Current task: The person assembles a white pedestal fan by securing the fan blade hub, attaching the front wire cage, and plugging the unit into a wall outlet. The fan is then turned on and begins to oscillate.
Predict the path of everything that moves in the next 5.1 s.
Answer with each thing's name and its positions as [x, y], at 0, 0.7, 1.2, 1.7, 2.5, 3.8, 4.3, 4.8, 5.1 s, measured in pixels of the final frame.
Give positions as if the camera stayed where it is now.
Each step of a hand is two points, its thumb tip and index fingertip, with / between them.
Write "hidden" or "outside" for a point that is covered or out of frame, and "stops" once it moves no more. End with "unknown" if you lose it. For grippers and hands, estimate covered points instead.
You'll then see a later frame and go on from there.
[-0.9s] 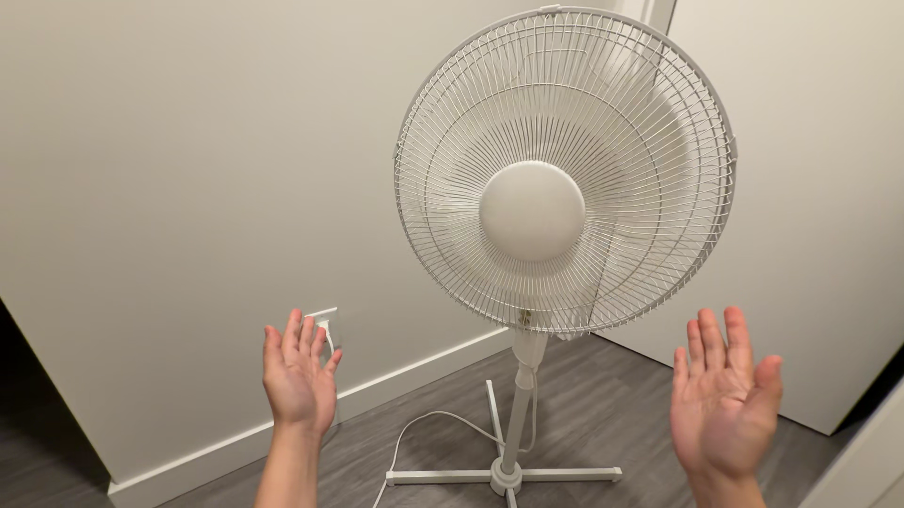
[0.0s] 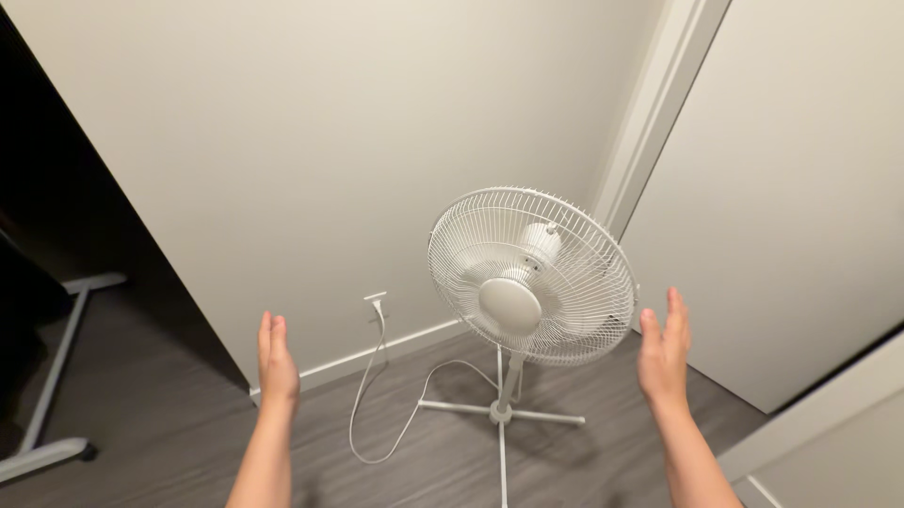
left hand: [275, 320]/[268, 311] [258, 322]/[238, 309] [310, 298]/[288, 284] [313, 289]/[290, 276] [311, 290]/[288, 276] [305, 293]/[284, 280] stops
right hand: [648, 314]/[672, 291] [661, 324]/[679, 300] [651, 310]/[663, 290] [651, 297]/[660, 280] [659, 307]/[669, 286] [665, 315]/[677, 296] [669, 319]/[681, 298] stops

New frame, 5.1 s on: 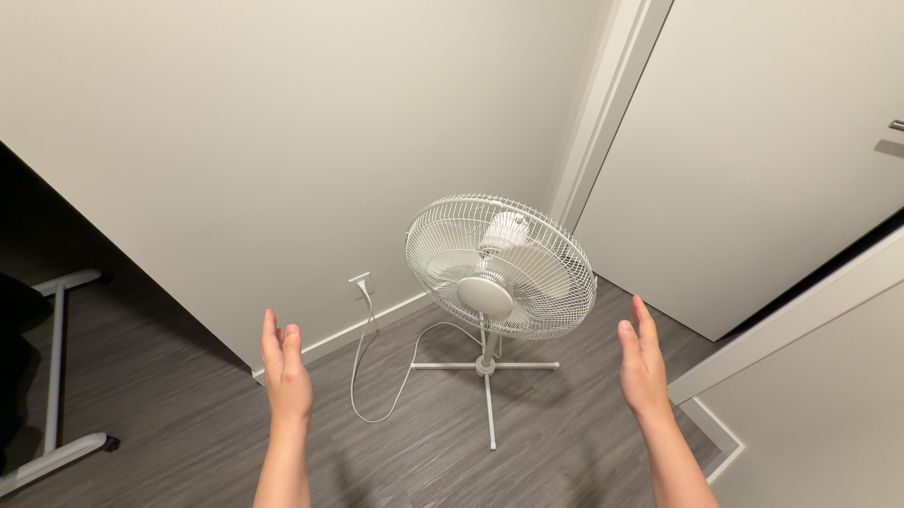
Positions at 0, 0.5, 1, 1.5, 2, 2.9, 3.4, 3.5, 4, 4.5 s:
right hand: [626, 322]/[636, 297] [628, 325]/[640, 300] [631, 326]/[642, 302] [631, 329]/[642, 305] [632, 331]/[642, 307] [632, 334]/[642, 310] stops

